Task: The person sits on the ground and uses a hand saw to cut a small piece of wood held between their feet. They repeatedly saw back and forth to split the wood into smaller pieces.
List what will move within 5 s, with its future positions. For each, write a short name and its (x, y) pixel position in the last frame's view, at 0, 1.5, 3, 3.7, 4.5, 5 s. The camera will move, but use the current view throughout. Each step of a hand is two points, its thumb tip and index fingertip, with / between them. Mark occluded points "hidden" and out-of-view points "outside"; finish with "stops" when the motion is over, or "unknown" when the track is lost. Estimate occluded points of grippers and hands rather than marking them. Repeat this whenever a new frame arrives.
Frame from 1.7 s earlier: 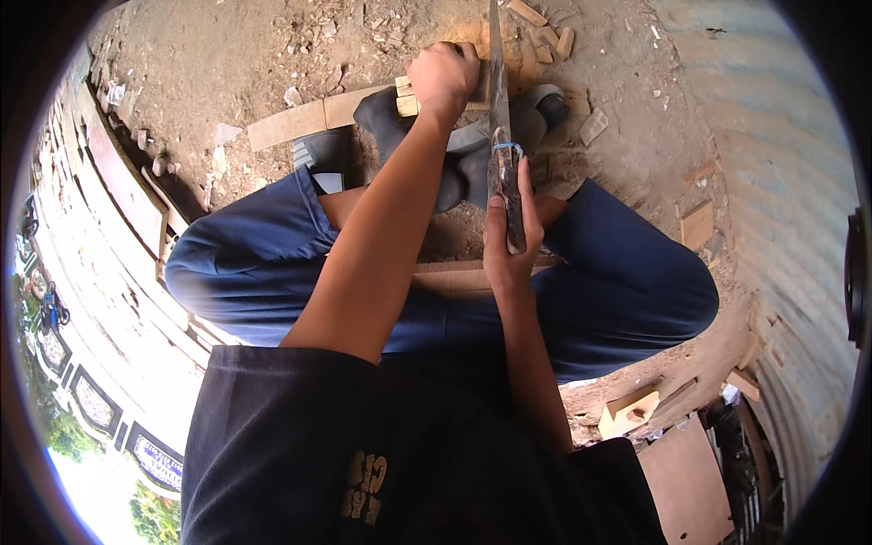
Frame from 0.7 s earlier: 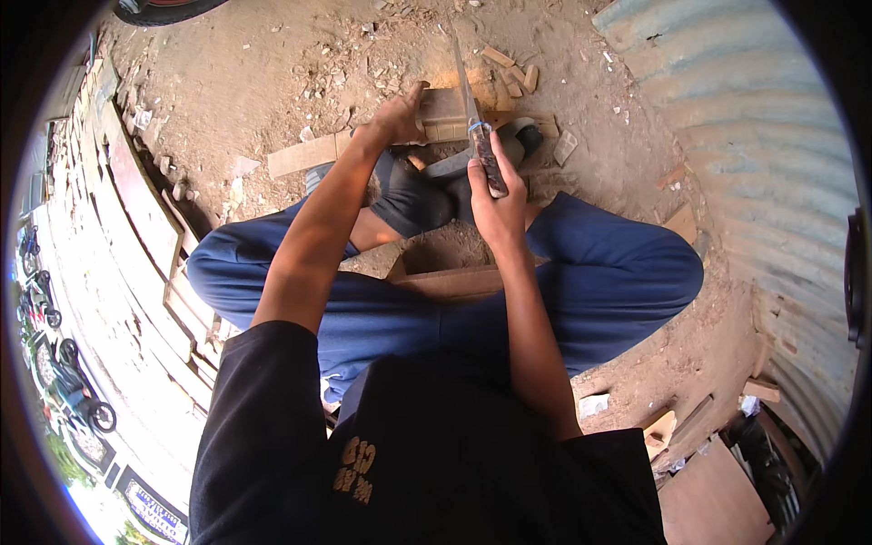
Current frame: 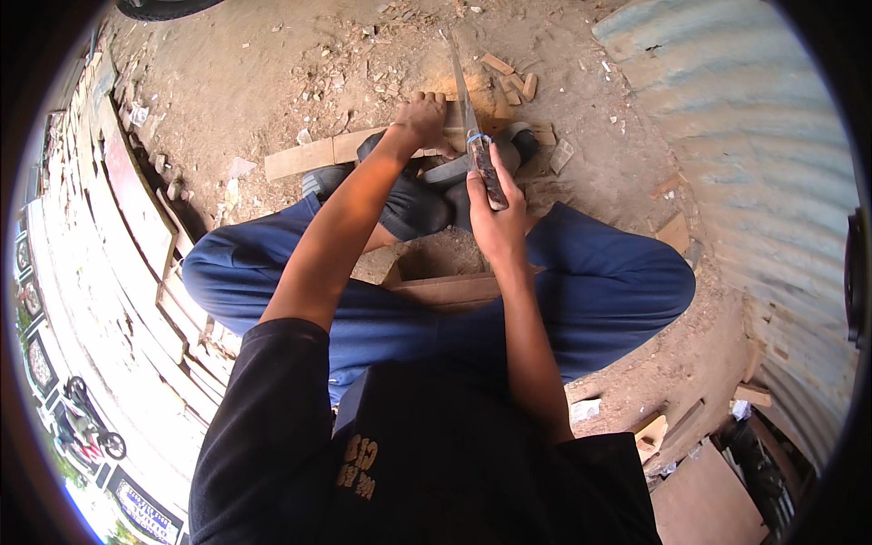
hand saw with wooden handle and blue tie: (471, 123) (487, 173) (486, 184) (486, 191) (510, 261) (517, 258)
right hand: (474, 175)/(494, 148) (482, 237)/(506, 200) (486, 252)/(500, 226) (490, 265)/(499, 243) (519, 340)/(531, 305) (529, 335)/(538, 299)

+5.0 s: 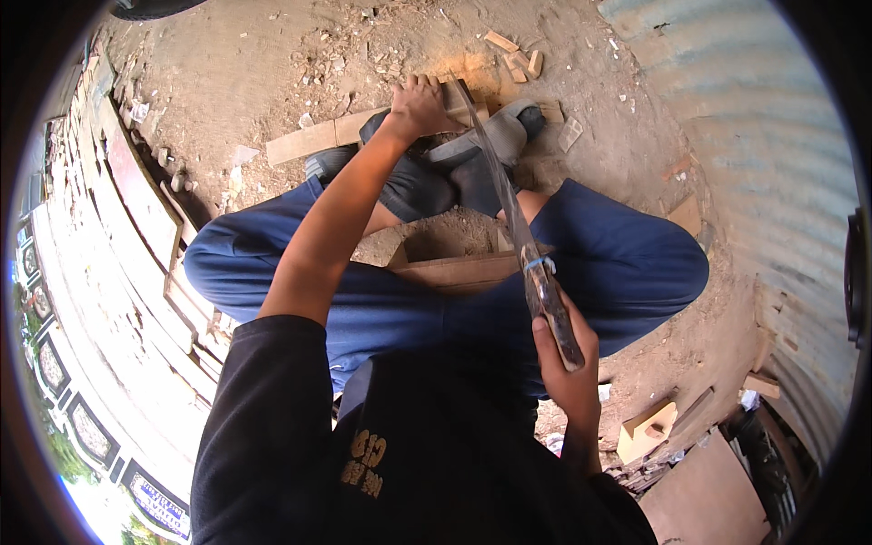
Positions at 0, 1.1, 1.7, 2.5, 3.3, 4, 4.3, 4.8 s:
hand saw with wooden handle and blue tie: (523, 237) (524, 246) (524, 258) (507, 216) (493, 174) (496, 196) (488, 177) (475, 129)
left hand: (462, 132)/(430, 74) (466, 128)/(431, 79) (454, 127)/(428, 80) (454, 131)/(433, 81) (457, 130)/(432, 79) (434, 80)/(432, 85) (433, 76)/(413, 92) (433, 77)/(421, 94)
right hand: (537, 317)/(546, 279) (530, 321)/(545, 280) (532, 331)/(547, 288) (514, 294)/(525, 258) (502, 256)/(511, 225) (503, 268)/(516, 228) (496, 249)/(507, 212) (487, 219)/(495, 179)

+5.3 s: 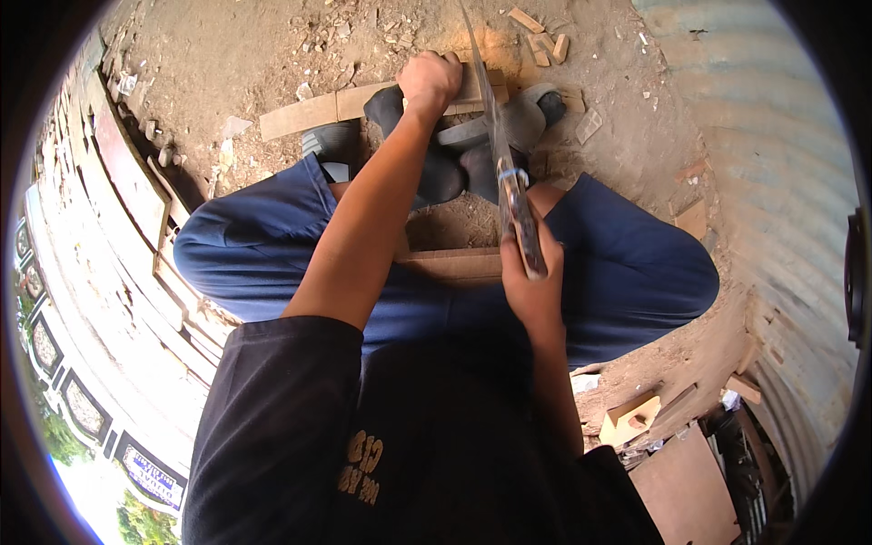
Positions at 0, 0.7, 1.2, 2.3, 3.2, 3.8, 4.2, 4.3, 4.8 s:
hand saw with wooden handle and blue tie: (501, 150) (497, 147) (494, 105) (509, 171) (513, 202) (522, 219) (534, 209) (535, 208) (530, 223)
small dark wood block: (458, 82) (455, 80) (456, 75) (454, 70) (455, 69) (449, 63) (448, 69) (454, 67) (453, 79)
left hand: (445, 53)/(430, 67) (446, 51)/(433, 66) (441, 48)/(429, 62) (452, 50)/(438, 56) (442, 43)/(437, 60) (444, 42)/(433, 46) (471, 97)/(436, 44) (473, 103)/(439, 48) (480, 120)/(446, 62)
right hand: (504, 219)/(511, 180) (503, 217)/(513, 178) (497, 200)/(507, 153) (511, 273)/(530, 224) (517, 295)/(545, 241) (532, 312)/(551, 262) (547, 295)/(554, 255) (547, 295)/(555, 256) (542, 311)/(551, 270)

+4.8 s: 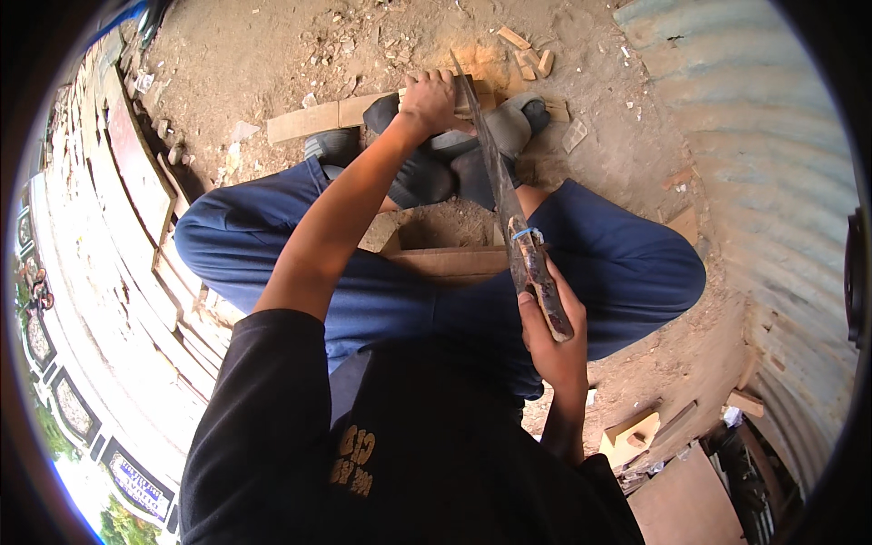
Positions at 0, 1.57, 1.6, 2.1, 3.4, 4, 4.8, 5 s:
hand saw with wooden handle and blue tie: (511, 211) (502, 210) (502, 211) (509, 220) (525, 230) stops
left hand: (470, 130)/(439, 77) (451, 130)/(442, 90) (452, 130)/(443, 90) (466, 125)/(438, 84) stops
right hand: (525, 296)/(534, 257) (514, 304)/(531, 258) (513, 307)/(532, 258) (526, 322)/(550, 262) (553, 326)/(567, 258) (556, 329)/(574, 261) (549, 325)/(567, 254) (555, 332)/(573, 258)

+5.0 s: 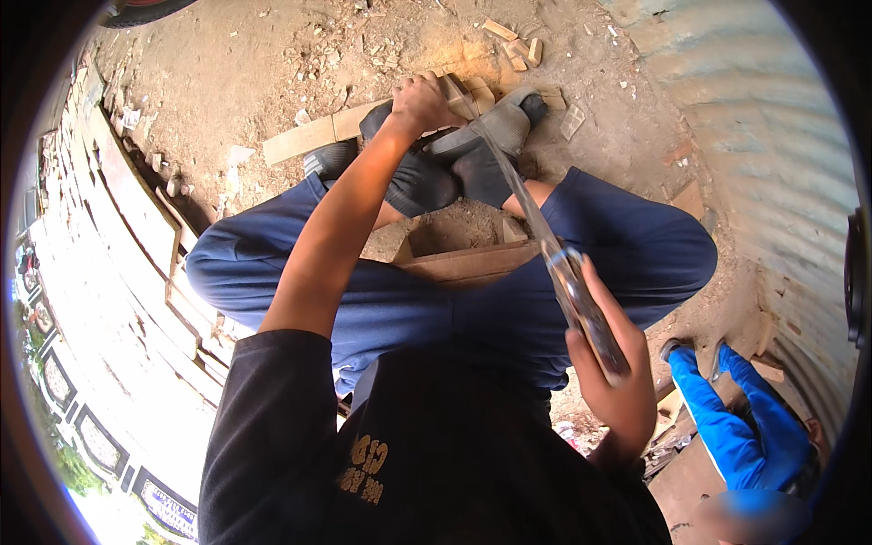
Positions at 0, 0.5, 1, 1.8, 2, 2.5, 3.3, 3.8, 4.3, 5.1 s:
hand saw with wooden handle and blue tie: (542, 232) (538, 221) (548, 235) (547, 237) (542, 247) (524, 229) (521, 246) (517, 227) (499, 229) (486, 248)
small dark wood block: (436, 93) (437, 93) (436, 92) (429, 93) (433, 93) (434, 93) (432, 96) (432, 90) (407, 95) (402, 96)
left hand: (464, 125)/(424, 74) (463, 124)/(421, 77) (463, 126)/(422, 73) (462, 125)/(420, 75) (463, 125)/(421, 76) (462, 122)/(422, 71) (464, 121)/(422, 76) (461, 121)/(421, 71) (437, 124)/(401, 75) (430, 130)/(390, 73)
right hand: (577, 329)/(588, 256) (566, 309)/(576, 240) (576, 327)/(589, 259) (571, 331)/(586, 259) (559, 339)/(578, 266) (543, 328)/(562, 263) (529, 336)/(553, 274) (533, 313)/(549, 293) (510, 313)/(514, 325) (495, 327)/(502, 334)

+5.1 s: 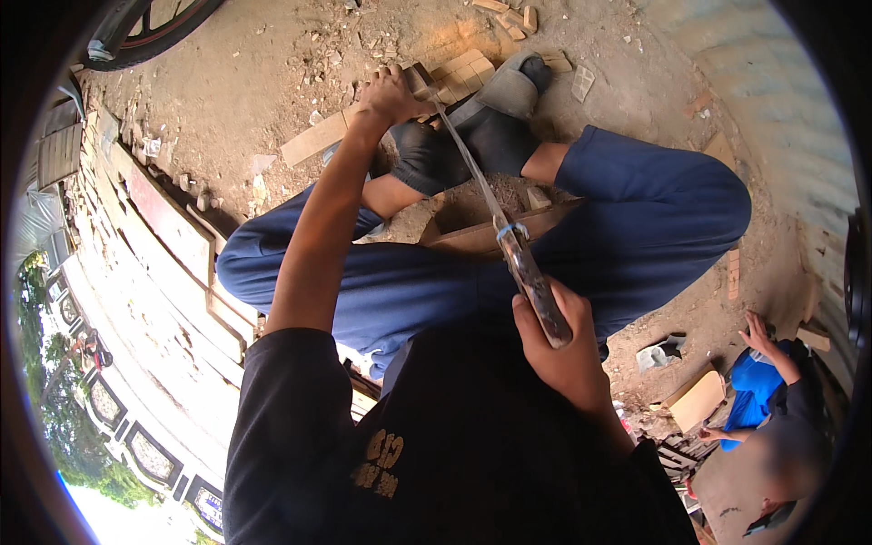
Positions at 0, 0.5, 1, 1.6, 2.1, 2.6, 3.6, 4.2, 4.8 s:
hand saw with wooden handle and blue tie: (496, 210) (481, 179) (486, 197) (484, 169) (490, 194) (489, 164) (550, 146) (560, 136) (535, 146)
small dark wood block: (405, 84) (406, 85) (404, 86) (405, 86) (404, 86) (409, 87) (395, 75) (393, 74) (443, 70)
left hand: (438, 112)/(390, 65) (438, 111)/(389, 69) (437, 111)/(388, 69) (434, 112)/(391, 66) (438, 111)/(389, 68) (434, 111)/(397, 73) (410, 107)/(416, 72) (414, 107)/(411, 71) (474, 95)/(435, 57)
right hand: (515, 291)/(524, 299) (511, 266)/(513, 262) (507, 278)/(515, 281) (517, 260)/(523, 263) (518, 273)/(524, 278) (523, 250)/(529, 256) (583, 236)/(579, 234) (588, 223)/(584, 226) (560, 230)/(560, 239)

